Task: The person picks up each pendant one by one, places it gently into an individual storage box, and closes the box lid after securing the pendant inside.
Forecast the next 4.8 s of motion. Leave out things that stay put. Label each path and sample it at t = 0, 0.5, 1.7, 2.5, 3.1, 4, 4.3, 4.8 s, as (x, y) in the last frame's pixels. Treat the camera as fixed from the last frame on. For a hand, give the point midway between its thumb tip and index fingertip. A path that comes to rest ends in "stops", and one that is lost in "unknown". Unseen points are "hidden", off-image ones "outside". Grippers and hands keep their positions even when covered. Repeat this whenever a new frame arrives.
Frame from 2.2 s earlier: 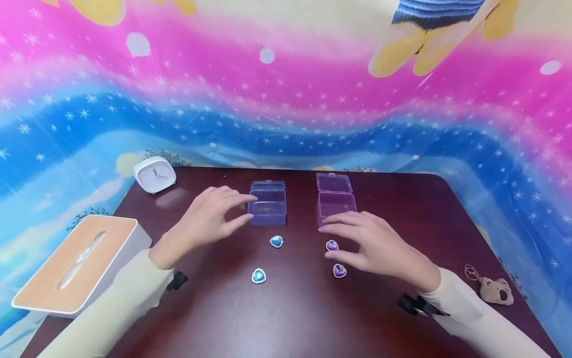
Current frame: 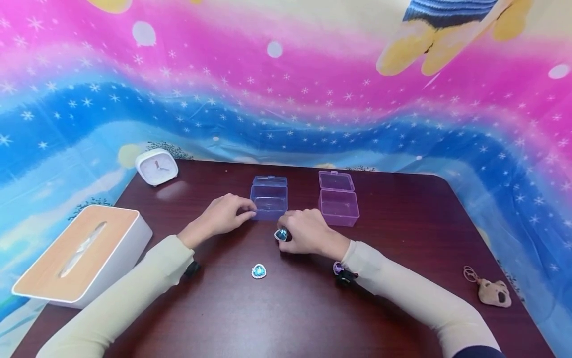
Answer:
blue heart pendant: (282, 235) (285, 207) (275, 199) (274, 203) (274, 209) stops
right hand: (276, 236) (280, 209) (269, 201) (269, 205) (269, 204) (252, 273) (252, 274) (253, 269)

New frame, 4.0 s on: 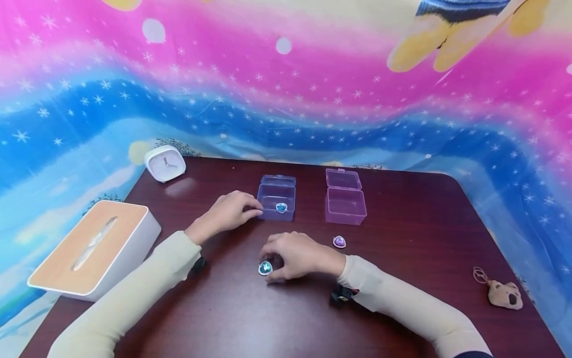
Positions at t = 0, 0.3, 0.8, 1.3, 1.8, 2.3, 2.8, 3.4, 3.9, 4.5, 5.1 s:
blue heart pendant: (265, 267) (266, 267) (265, 265) (265, 265) (268, 261) (274, 228) (280, 208) (281, 197) (279, 198) (273, 199) (268, 202)
right hand: (259, 270) (258, 271) (259, 266) (260, 266) (261, 260) (268, 230) (274, 211) (276, 199) (272, 199) (267, 200) (264, 202)

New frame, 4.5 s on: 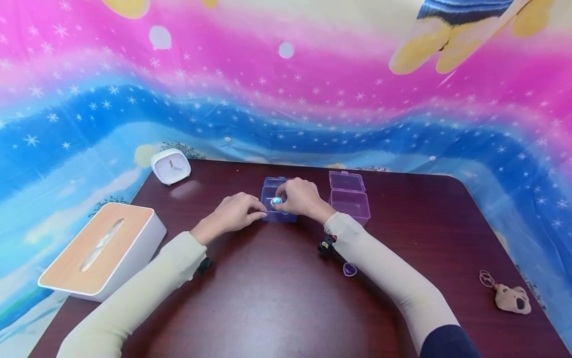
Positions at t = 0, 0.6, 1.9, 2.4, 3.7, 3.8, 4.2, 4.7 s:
purple heart pendant: (342, 244) (342, 244) (342, 244) (342, 244) (354, 247) stops
left hand: (263, 215) (263, 215) (292, 208) (331, 211) (333, 219) stops
right hand: (271, 202) (267, 204) (335, 223) (340, 245) (347, 248) (347, 247) (348, 248) (352, 247)

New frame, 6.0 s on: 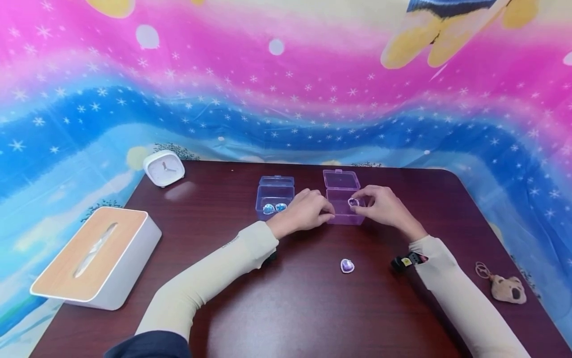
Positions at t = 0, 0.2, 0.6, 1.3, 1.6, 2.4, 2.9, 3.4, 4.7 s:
purple heart pendant: (347, 266) (347, 266) (347, 266) (347, 266) (347, 266) (348, 266) (349, 262) (350, 261) (360, 212)
right hand: (347, 204) (344, 205) (341, 209) (343, 200) (349, 224) (342, 266) (344, 264) (345, 263) (355, 215)

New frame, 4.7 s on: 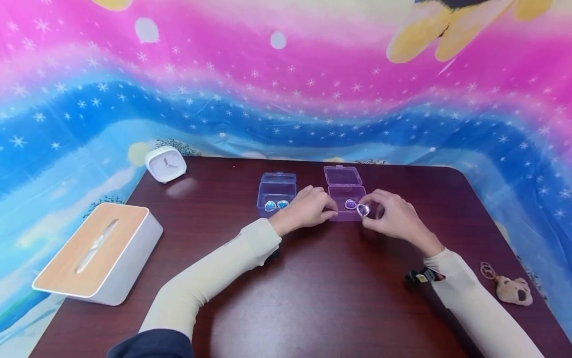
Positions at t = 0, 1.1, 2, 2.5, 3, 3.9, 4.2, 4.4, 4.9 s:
purple heart pendant: (363, 210) (349, 200) (339, 201) (338, 206) stops
right hand: (357, 213) (344, 201) (333, 204) (337, 190) (356, 173) (360, 167) (359, 179) (357, 188) (355, 197)

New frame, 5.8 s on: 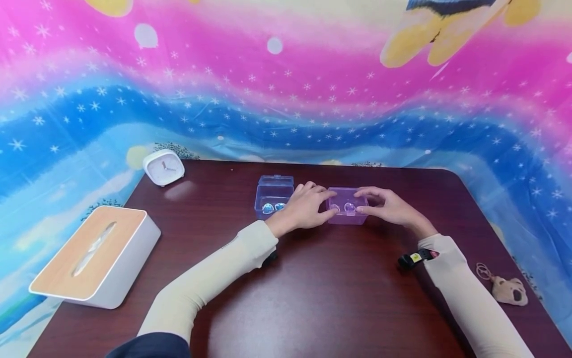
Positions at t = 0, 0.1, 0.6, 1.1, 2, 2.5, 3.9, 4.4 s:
left hand: (333, 203) (333, 202) (333, 202) (333, 203) (258, 188) (261, 201) (260, 203) (257, 193)
right hand: (352, 203) (352, 202) (351, 203) (352, 203) (286, 179) (287, 176) (273, 194) (276, 195)

